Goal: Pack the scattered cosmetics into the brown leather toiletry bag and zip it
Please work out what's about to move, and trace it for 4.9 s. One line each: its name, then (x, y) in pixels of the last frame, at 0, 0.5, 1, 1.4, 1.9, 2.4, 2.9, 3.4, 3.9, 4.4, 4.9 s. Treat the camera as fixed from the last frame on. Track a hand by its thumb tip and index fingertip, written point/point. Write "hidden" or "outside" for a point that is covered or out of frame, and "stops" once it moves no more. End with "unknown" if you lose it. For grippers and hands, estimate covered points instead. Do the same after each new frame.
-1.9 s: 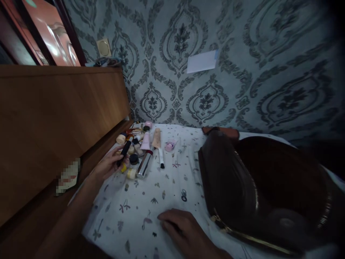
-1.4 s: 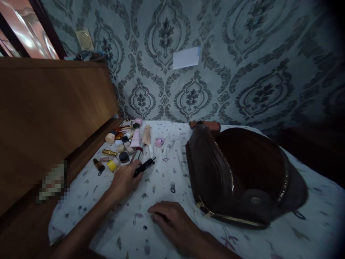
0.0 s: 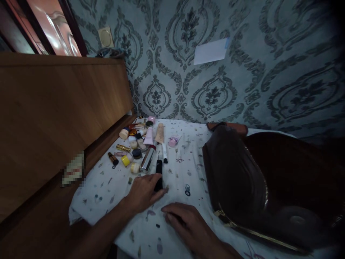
black cosmetic tube: (159, 175) (158, 175) (163, 185) (152, 183) (152, 179) (152, 176) stops
white tube with silver cap: hidden hidden hidden hidden hidden hidden hidden (141, 132) (143, 132) (139, 136) (135, 140)
left hand: (164, 189)/(161, 180) (153, 178)/(157, 176) (172, 181)/(173, 168) (164, 170)/(161, 167) (168, 170)/(167, 169) (145, 143)/(147, 139) (146, 141)/(142, 142) (146, 125)/(145, 125) (156, 139)/(156, 136) (156, 136)/(154, 132) (146, 114)/(146, 118)
right hand: (167, 215)/(159, 213) (165, 214)/(160, 211) (168, 222)/(160, 220) (167, 220)/(159, 219) (174, 185)/(168, 183) (157, 161)/(156, 154) (159, 161)/(160, 160) (159, 162)/(159, 158) stops

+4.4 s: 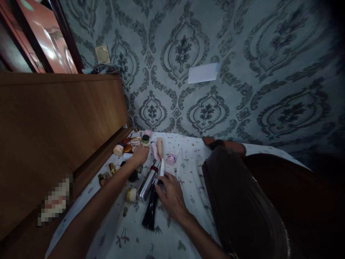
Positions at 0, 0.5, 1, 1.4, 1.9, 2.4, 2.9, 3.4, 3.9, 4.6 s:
black cosmetic tube: (151, 209) (151, 209) (151, 209) (151, 209) (149, 210) (222, 251) outside outside (261, 183) hidden
slim beige tube: hidden (145, 144) (143, 168) (143, 175) stops
left hand: (152, 153)/(151, 148) (142, 130)/(142, 134) (149, 157)/(148, 153) (142, 170)/(145, 168) (145, 226)/(147, 209) (172, 249)/(179, 244) (243, 216)/(282, 224) (244, 216)/(266, 219) (245, 216)/(277, 220) (247, 218)/(285, 224)
right hand: (157, 183)/(155, 178) (157, 184)/(156, 178) (162, 185)/(158, 178) (166, 184)/(161, 181) (160, 213)/(150, 197) (204, 244)/(193, 220) outside (317, 170)/outside (243, 181)/(242, 184) (231, 175)/(245, 182)

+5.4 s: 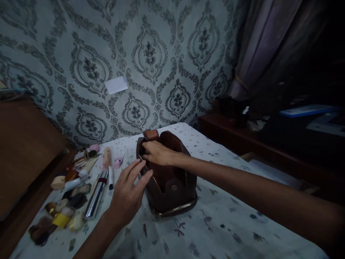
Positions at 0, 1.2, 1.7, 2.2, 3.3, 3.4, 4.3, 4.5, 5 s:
black cosmetic tube: hidden (144, 153) (146, 151) (144, 149) (120, 163) (117, 165) (100, 222) stops
slim beige tube: (92, 189) (92, 189) (92, 189) (92, 189) (92, 189) (93, 188) (88, 188) (94, 198) (166, 130)
left hand: (139, 179)/(152, 172) (138, 180)/(152, 171) (138, 181)/(151, 172) (138, 182)/(152, 171) (106, 202)/(110, 191) (97, 196)/(103, 189) (69, 192)/(74, 189) (79, 200)/(86, 192) (143, 181)/(154, 171)
right hand: (144, 156)/(144, 155) (142, 157)/(145, 158) (141, 145)/(147, 149) (141, 140)/(146, 145) (123, 158)/(127, 159) (122, 160)/(126, 161) (116, 211)/(103, 199) (96, 216)/(88, 195) (162, 134)/(162, 131)

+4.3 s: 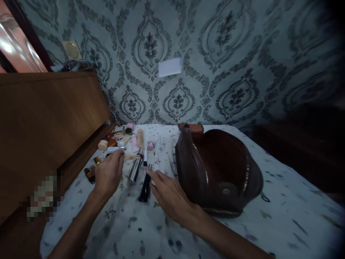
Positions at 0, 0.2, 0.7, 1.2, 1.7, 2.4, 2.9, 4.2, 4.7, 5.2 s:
slim beige tube: (130, 157) (145, 167) (261, 125) (233, 142) (233, 148) (228, 150) (229, 147) (228, 140) (227, 143) (227, 146)
left hand: (121, 155)/(122, 154) (144, 165)/(146, 160) (206, 171)/(220, 166) (196, 174)/(210, 168) (196, 175)/(209, 168) (193, 175)/(208, 168) (191, 175)/(207, 169) (215, 149)/(229, 145) (221, 145)/(224, 148) (222, 151)/(229, 153)
right hand: (154, 185)/(143, 171) (148, 182)/(144, 163) (256, 128)/(253, 125) (235, 147)/(236, 147) (228, 150)/(226, 144) (222, 138)/(220, 138) (231, 131)/(222, 124) (247, 145)/(236, 135) stops

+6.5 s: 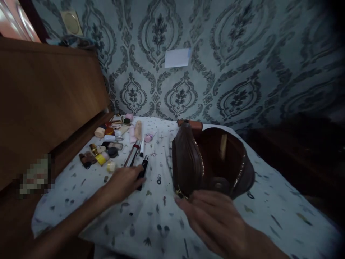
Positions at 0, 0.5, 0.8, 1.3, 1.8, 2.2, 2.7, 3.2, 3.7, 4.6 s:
black cosmetic tube: (142, 173) (141, 166) (160, 160) (219, 141) (215, 144) (213, 146) (210, 148) (198, 147) (195, 147) hidden
left hand: (142, 178)/(142, 172) (131, 177)/(138, 169) unknown
right hand: (190, 207)/(172, 204) (177, 216)/(168, 217) (218, 181)/(205, 172) (201, 168)/(191, 160) (207, 171)/(200, 170) (209, 178)/(201, 175) (212, 171)/(206, 170) (205, 152)/(199, 153) (203, 154)/(201, 158) (200, 155)/(198, 161)

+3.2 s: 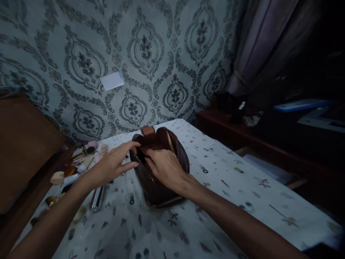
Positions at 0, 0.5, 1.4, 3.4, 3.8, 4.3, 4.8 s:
black cosmetic tube: (141, 155) (140, 156) hidden hidden (105, 188) (111, 178) (108, 191)
left hand: (138, 161)/(140, 146) (138, 161)/(140, 160) (129, 164)/(135, 162) (100, 190)/(106, 180) (108, 187)/(111, 182) (107, 187)/(111, 182) (100, 195)/(104, 191)
right hand: (148, 157)/(146, 159) (148, 159)/(149, 163) (147, 160)/(149, 166) unknown

